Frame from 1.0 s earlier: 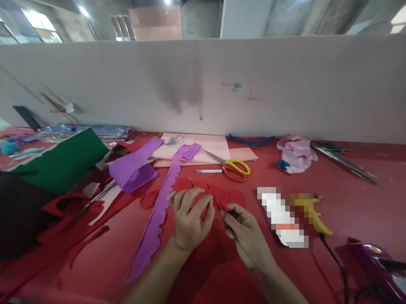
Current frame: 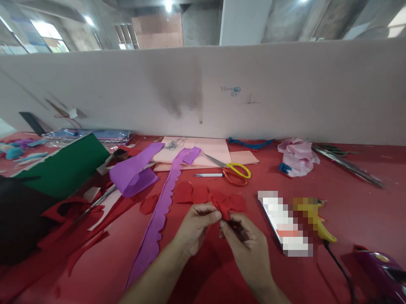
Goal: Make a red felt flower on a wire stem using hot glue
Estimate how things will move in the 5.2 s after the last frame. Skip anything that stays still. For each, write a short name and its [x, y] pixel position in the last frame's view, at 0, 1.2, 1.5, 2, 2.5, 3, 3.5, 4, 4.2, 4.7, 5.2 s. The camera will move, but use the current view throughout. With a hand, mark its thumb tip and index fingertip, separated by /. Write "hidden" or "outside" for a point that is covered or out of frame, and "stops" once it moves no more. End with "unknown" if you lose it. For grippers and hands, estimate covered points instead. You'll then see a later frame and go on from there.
red felt flower on wire stem: [223, 209] [216, 207] [218, 208] [217, 209] [219, 208] [196, 198] outside outside outside outside outside
left hand: [221, 215]/[220, 215] [218, 214]/[216, 196] [221, 216]/[218, 215] [221, 216]/[216, 216] [221, 216]/[216, 214] [202, 207]/[198, 208] outside outside outside outside outside
right hand: [223, 223]/[224, 221] [219, 222]/[222, 222] [220, 221]/[223, 221] [219, 222]/[221, 221] [221, 222]/[221, 220] [210, 237]/[206, 234] outside/[243, 283] outside outside [329, 299]/[316, 277] outside

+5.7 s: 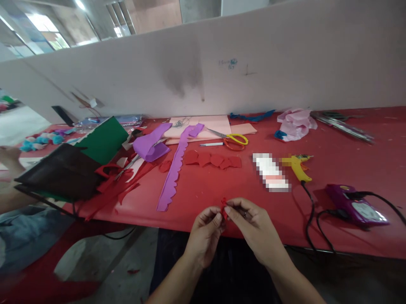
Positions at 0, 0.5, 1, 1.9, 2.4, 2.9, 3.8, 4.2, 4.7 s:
red felt flower on wire stem: [224, 209] [223, 209] [224, 207] [224, 206] [224, 201] [229, 182] [220, 161] stops
yellow hot glue gun: [295, 165] [295, 165] [295, 165] [295, 165] [295, 165] [295, 165] [272, 172] [257, 177] [250, 175]
left hand: [222, 216]/[221, 213] [220, 216]/[218, 213] [221, 215]/[221, 211] [224, 214]/[222, 212] [224, 210]/[222, 208] [232, 189]/[228, 191] [220, 168]/[218, 168] stops
right hand: [227, 209]/[225, 208] [226, 205]/[222, 204] [228, 210]/[225, 208] [227, 213]/[226, 213] [229, 208]/[229, 207] [267, 173]/[266, 170] unknown

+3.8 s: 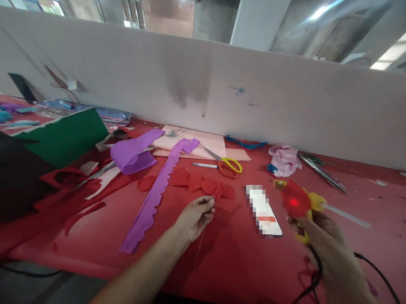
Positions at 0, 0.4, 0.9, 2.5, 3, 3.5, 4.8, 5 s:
red felt flower on wire stem: [216, 193] [216, 192] [217, 192] [218, 191] [215, 190] [222, 185] [224, 190] [223, 189]
yellow hot glue gun: [274, 220] [260, 225] [254, 222] [290, 197] [293, 204] stops
left hand: [216, 202]/[213, 201] [216, 201]/[211, 202] [216, 201]/[212, 203] [214, 204]/[210, 203] [213, 198]/[212, 201] [218, 189]/[217, 191] [221, 192]/[220, 192] [221, 191]/[220, 192]

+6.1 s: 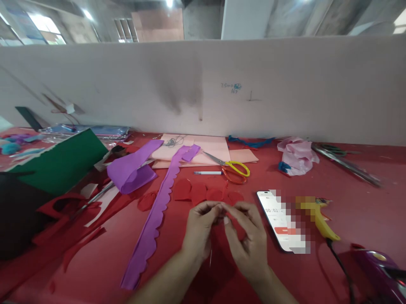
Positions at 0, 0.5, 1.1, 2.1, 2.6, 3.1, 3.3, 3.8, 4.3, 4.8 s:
red felt flower on wire stem: [223, 209] [226, 202] [228, 204] [225, 203] [221, 207] [214, 209] [211, 210] [212, 210] [214, 210] [216, 209]
left hand: [224, 207]/[223, 207] [228, 210]/[227, 210] [229, 210]/[229, 210] [225, 207]/[221, 205] [222, 216]/[218, 214] [203, 199]/[204, 194] [204, 199]/[203, 197] [207, 203]/[206, 201] [212, 213]/[213, 200] [207, 203]/[210, 199]
right hand: [230, 219]/[225, 207] [230, 208]/[228, 205] [231, 208]/[231, 209] [226, 213]/[225, 213] [221, 223]/[222, 220] [216, 226]/[217, 229] stops

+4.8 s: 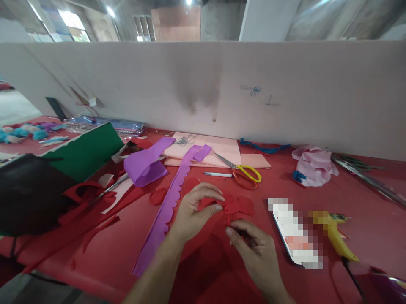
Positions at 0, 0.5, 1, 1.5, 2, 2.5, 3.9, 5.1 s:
red felt flower on wire stem: [228, 212] [227, 212] [227, 211] [226, 210] [225, 211] [228, 208] [231, 209] [236, 208]
left hand: [221, 205]/[224, 202] [214, 204]/[225, 204] [214, 203]/[223, 204] [215, 201]/[222, 202] [212, 203]/[220, 204] [213, 200]/[220, 201] [221, 206]/[226, 203] [238, 218]/[235, 208]
right hand: [228, 230]/[227, 230] [228, 228]/[226, 229] [228, 227]/[226, 229] [228, 227]/[226, 228] [228, 227]/[226, 230] [230, 223]/[228, 223] [231, 222]/[230, 225] [240, 221]/[237, 215]

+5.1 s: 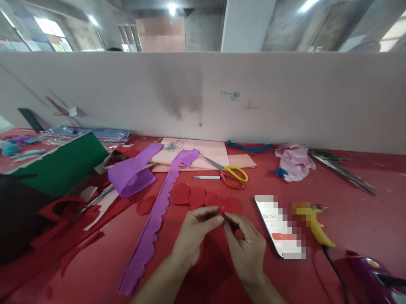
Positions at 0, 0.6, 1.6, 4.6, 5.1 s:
red felt flower on wire stem: [222, 209] [219, 211] [192, 198] [169, 191] [180, 185]
scissors with yellow and red handles: [226, 171] [226, 171] [226, 171] [206, 222] hidden
left hand: [224, 219]/[220, 210] [220, 218]/[219, 214] [191, 193]/[189, 195] [164, 188]/[162, 190] [176, 183]/[175, 182]
right hand: [226, 222]/[224, 217] [221, 221]/[221, 218] [206, 230]/[202, 230] [206, 210]/[204, 222] unknown

